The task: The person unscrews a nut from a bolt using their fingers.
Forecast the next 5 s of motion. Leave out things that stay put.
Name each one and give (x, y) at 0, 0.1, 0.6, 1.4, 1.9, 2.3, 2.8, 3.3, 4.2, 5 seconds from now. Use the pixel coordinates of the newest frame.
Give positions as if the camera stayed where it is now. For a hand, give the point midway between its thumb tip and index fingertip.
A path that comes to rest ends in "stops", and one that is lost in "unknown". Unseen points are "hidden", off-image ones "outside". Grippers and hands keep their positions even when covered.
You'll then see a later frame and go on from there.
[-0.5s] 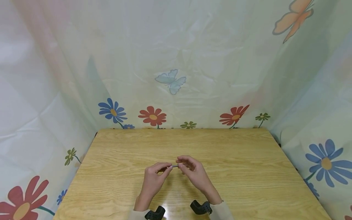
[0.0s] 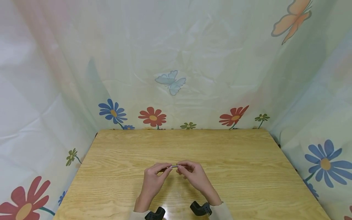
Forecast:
small metal nut: (178, 166) (178, 166) (179, 167) (178, 167) (178, 167) (178, 167) (178, 167) (180, 164) (184, 165) (184, 171)
right hand: (184, 166) (184, 166) (184, 165) (185, 166) (185, 167) (185, 168) (185, 166) (188, 163) (192, 164) (192, 169)

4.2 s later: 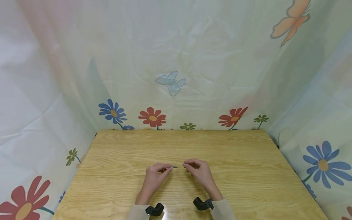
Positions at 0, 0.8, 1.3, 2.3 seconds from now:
small metal nut: (184, 165) (184, 171) stops
right hand: (192, 164) (192, 170) (192, 170) (191, 173)

